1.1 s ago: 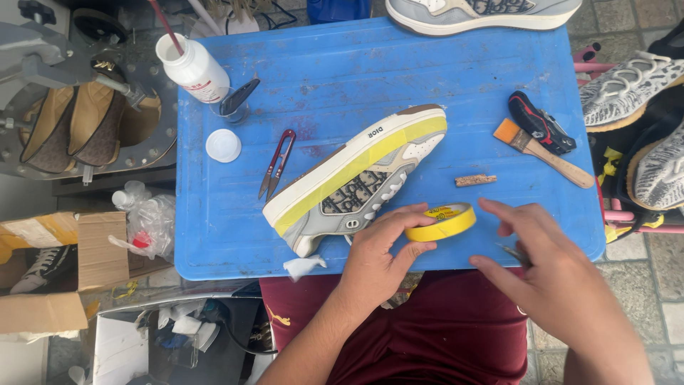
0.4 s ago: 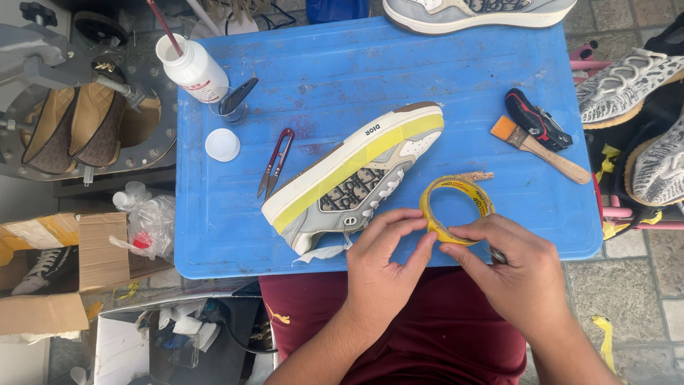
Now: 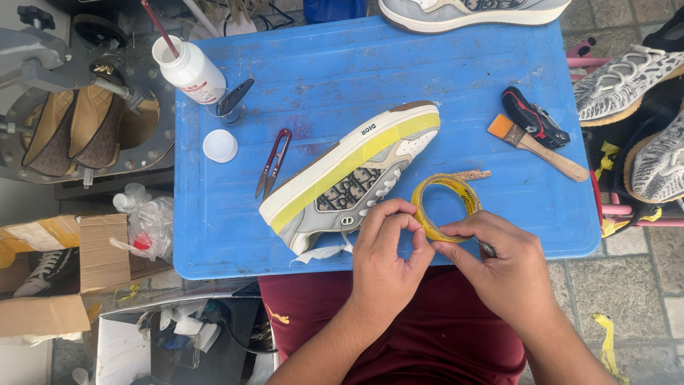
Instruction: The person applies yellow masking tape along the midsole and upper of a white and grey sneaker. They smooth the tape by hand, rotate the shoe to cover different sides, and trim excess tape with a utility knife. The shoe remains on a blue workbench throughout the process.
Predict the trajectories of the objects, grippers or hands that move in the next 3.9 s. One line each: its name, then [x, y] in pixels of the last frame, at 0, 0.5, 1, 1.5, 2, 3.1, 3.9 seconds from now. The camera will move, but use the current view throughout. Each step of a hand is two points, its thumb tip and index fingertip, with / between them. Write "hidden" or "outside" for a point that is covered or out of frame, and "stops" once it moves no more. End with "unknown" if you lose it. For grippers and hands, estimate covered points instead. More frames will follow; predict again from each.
yellow masking tape roll: [447, 209] [449, 218] [456, 213] [458, 195] stops
slim metal utility knife: [486, 249] [486, 263] [467, 246] [471, 237] [469, 230] [447, 226] [479, 252]
left hand: [422, 234]/[414, 224] [423, 229]/[416, 221] [434, 235]/[429, 228] [430, 229]/[426, 223] [437, 230]/[420, 216] [431, 226]/[425, 224] [388, 277]/[378, 269]
right hand: [440, 247]/[448, 228] [472, 268]/[480, 238] [457, 255]/[463, 238] [451, 235]/[449, 217] [467, 248]/[462, 208] [458, 246]/[461, 236] [465, 254]/[469, 234]

